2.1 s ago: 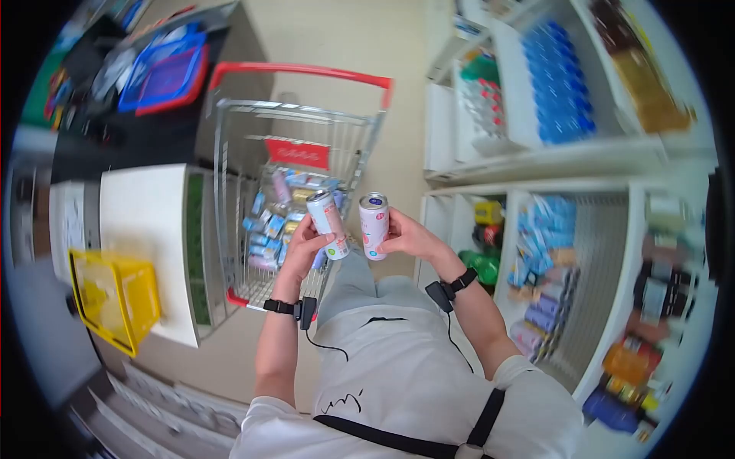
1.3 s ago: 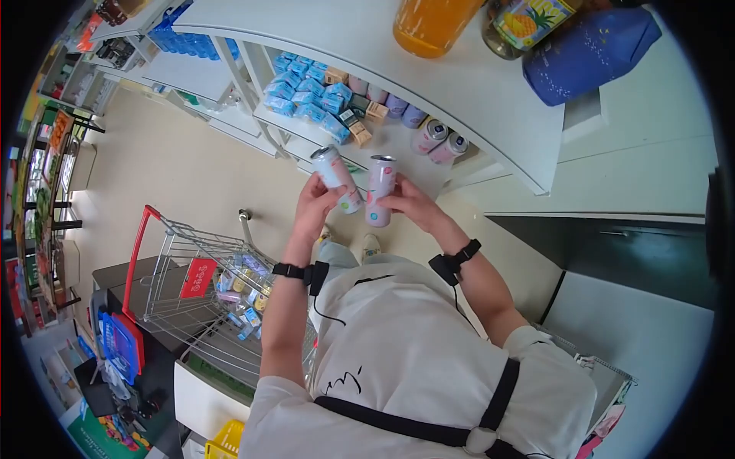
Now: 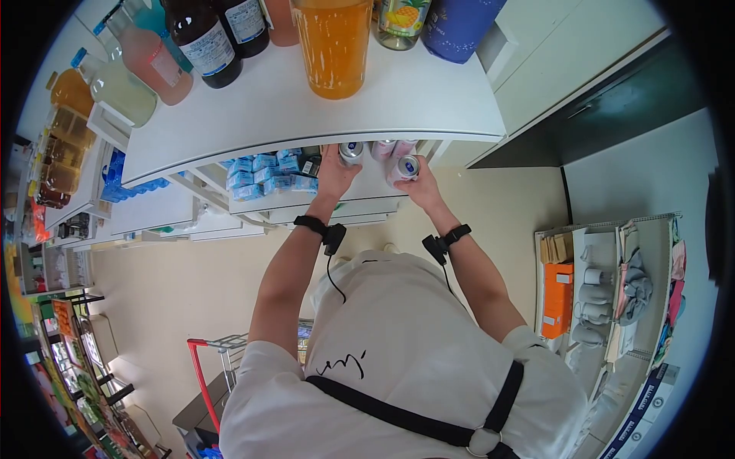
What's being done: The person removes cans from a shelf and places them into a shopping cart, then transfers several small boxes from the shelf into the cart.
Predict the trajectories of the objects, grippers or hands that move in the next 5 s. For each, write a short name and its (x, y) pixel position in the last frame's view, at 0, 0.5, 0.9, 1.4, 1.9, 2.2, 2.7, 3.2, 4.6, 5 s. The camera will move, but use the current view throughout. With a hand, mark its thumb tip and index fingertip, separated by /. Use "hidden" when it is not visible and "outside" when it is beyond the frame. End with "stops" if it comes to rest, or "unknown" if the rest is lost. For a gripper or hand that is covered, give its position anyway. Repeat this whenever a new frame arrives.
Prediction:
white and pink can with green dot: (350, 153) (337, 154) (323, 156) (323, 155) (327, 152) (326, 152) (325, 152) (369, 168) (411, 170) (407, 171)
pink can with blue dot: (403, 170) (396, 167) (363, 154) (359, 153) (364, 150) (359, 150) (360, 151) hidden (359, 149) (359, 149)
tan and black carton: (309, 166) (309, 166) (309, 166) (309, 166) (309, 166) (309, 166) (309, 166) (309, 166) hidden (328, 175)
left hand: (360, 165)/(344, 134) (350, 163)/(332, 137) (339, 164)/(318, 146) (341, 162)/(320, 143) (344, 158)/(323, 137) (344, 160)/(321, 138) (341, 159)/(319, 140) (372, 188)/(361, 159) (337, 152)/(331, 144) (331, 160)/(321, 146)
right hand: (395, 184)/(406, 160) (394, 178)/(399, 152) (371, 159)/(369, 135) (370, 150)/(367, 131) (382, 148)/(380, 130) (365, 149)/(365, 127) (365, 150)/(365, 131) (361, 180)/(365, 151) (398, 179)/(411, 160) (396, 180)/(410, 157)

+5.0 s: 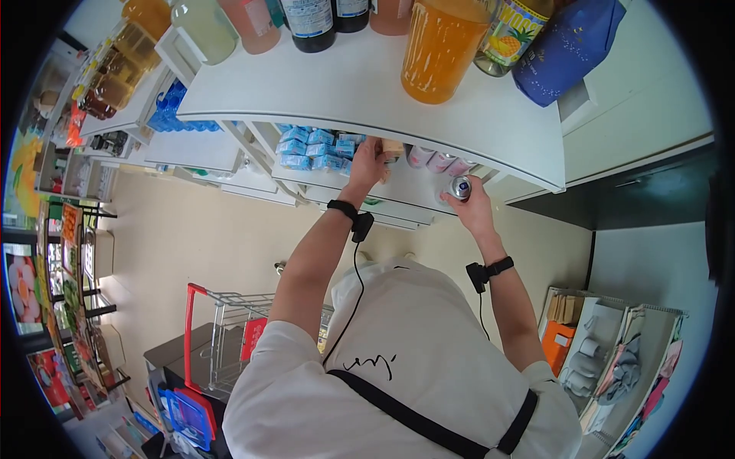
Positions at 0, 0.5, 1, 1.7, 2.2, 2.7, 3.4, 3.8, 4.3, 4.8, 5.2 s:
left hand: (389, 157)/(383, 140) (382, 169)/(376, 151) (319, 166)/(317, 155) (286, 149)/(288, 138) (275, 155)/(271, 147) (278, 153)/(273, 141) (268, 149)/(268, 148) (271, 148)/(273, 148) (276, 146)/(278, 143) (254, 131)/(270, 134) (260, 131)/(271, 137)
right hand: (445, 196)/(465, 178) (457, 203)/(472, 172) (396, 183)/(397, 163) (382, 177)/(392, 164) (345, 159)/(345, 144) (287, 150)/(287, 133) (277, 149)/(278, 126) (276, 147)/(275, 121) (284, 149)/(288, 127) (283, 149)/(283, 128) (281, 150)/(282, 129)

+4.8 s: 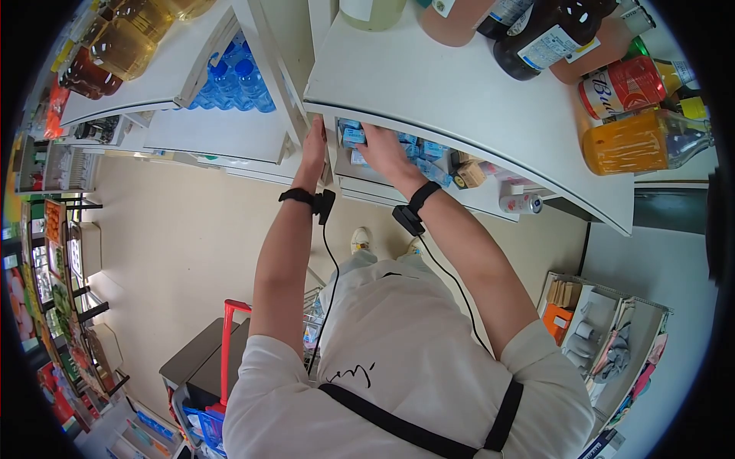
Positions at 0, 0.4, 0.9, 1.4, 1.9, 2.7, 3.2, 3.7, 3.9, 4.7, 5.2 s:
small blue carton: hidden hidden hidden hidden (364, 161) (354, 151) stops
small blue carton: hidden hidden hidden hidden hidden hidden hidden hidden hidden (389, 148) (380, 134)
left hand: (316, 116)/(331, 121) (320, 117)/(329, 124) (315, 128)/(323, 125) (343, 152)/(341, 142) (355, 170)/(349, 152) (349, 161)/(344, 154) (346, 166)/(338, 139) (348, 163)/(343, 136) (349, 158)/(343, 141) (337, 166)/(332, 147) (342, 159)/(346, 145)
right hand: (360, 145)/(362, 119) (359, 146)/(363, 121) (359, 149)/(369, 129) (361, 147)/(368, 136) (382, 166)/(379, 149) (360, 162)/(368, 140) (358, 158)/(370, 135) (353, 160)/(363, 137) (356, 160)/(364, 139) (398, 146)/(397, 135) (393, 136)/(394, 124)

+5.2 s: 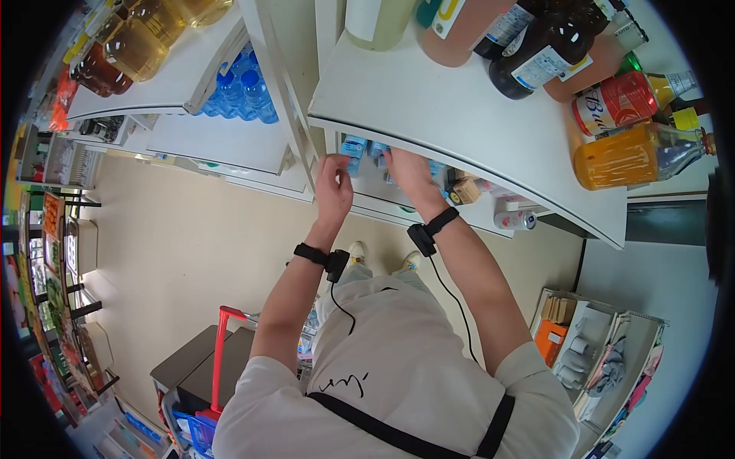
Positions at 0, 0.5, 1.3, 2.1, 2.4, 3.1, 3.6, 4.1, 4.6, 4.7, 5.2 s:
small blue carton: hidden (398, 165) (386, 162) (374, 158) stops
left hand: (341, 173)/(346, 159) (378, 177)/(386, 161) (376, 192)/(374, 160) (381, 189)/(361, 159) (381, 187)/(368, 153) (379, 195)/(362, 160) (376, 193)/(357, 160) (380, 190)/(363, 153) (375, 192)/(356, 156) (372, 191)/(357, 157) (378, 200)/(372, 171)
right hand: (391, 152)/(393, 140) (413, 167)/(412, 153) (396, 167)/(392, 153) (382, 173)/(377, 155) (380, 173)/(381, 153) (389, 153)/(389, 137) (389, 155)/(392, 142) (380, 162)/(385, 166) (411, 165)/(409, 160) (427, 171)/(427, 163) (398, 187)/(401, 170)

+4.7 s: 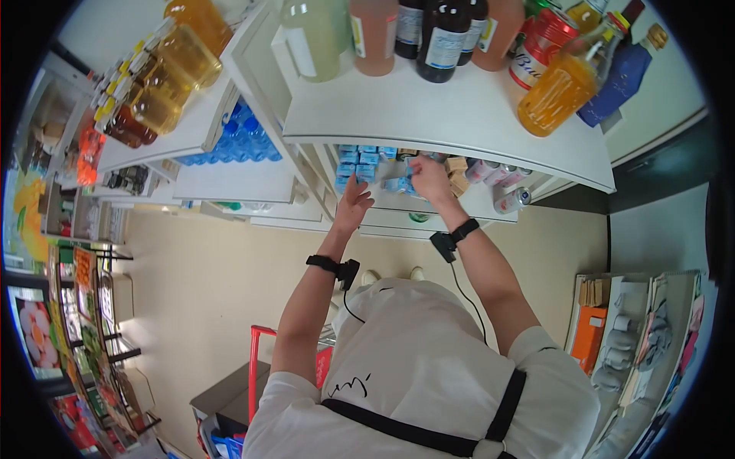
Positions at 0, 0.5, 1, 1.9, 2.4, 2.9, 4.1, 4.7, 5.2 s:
small blue carton: (397, 184) (387, 181) (368, 184) stops
small blue carton: hidden hidden (415, 173) (415, 173) (415, 173) (415, 173) (412, 168) (390, 162) (385, 159)
left hand: (368, 200)/(351, 174) (375, 207)/(367, 184) (371, 210)/(358, 185) (357, 207)/(348, 196) (354, 201)/(349, 193) (353, 199)/(348, 193) (357, 215)/(361, 214) (373, 219)/(375, 217) (393, 202)/(387, 183)
right hand: (413, 173)/(411, 166) (391, 192)/(390, 177) (374, 193)/(373, 179) (371, 195)/(381, 186) (379, 173)/(383, 168) (380, 173)/(377, 168) (418, 171)/(417, 157) (395, 171)/(395, 155) (392, 169)/(394, 154)

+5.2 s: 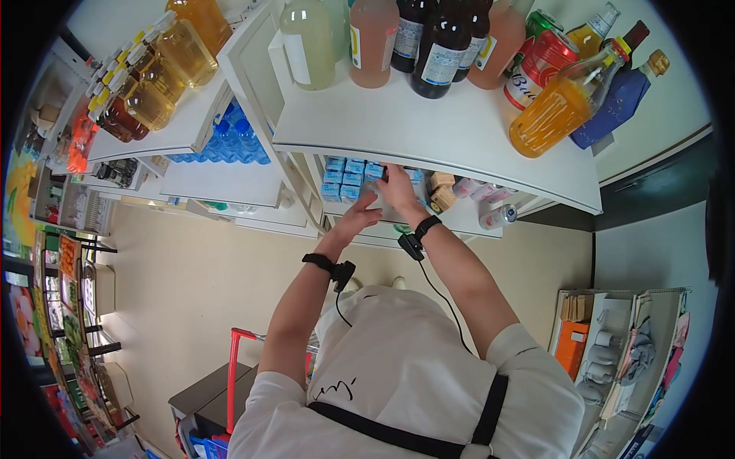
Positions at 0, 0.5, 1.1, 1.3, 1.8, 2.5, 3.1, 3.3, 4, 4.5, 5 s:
small blue carton: (407, 203) (407, 203) (399, 205) (397, 200) (395, 194) (371, 181) stops
small blue carton: hidden (406, 174) (406, 174) (406, 174) (406, 174) (406, 174) (401, 176) (399, 175) (396, 202) (390, 200) (368, 194)
left hand: (379, 213)/(374, 194) (383, 210)/(376, 194) (383, 218)/(384, 211) (383, 219)/(385, 214) (385, 218)/(385, 205) (383, 209)/(381, 196) (377, 212)/(370, 198) (378, 217)/(374, 203) (386, 219)/(383, 205) (382, 221)/(381, 212) (370, 218)/(369, 207)
right hand: (380, 180)/(382, 165) (405, 191)/(403, 183) (413, 207)/(408, 198) (406, 200)/(399, 191) (396, 200)/(395, 189) (378, 189)/(377, 176) (402, 190)/(402, 172) (410, 186)/(409, 172) (403, 201)/(413, 191) (397, 203)/(398, 189) (379, 205)/(377, 193)

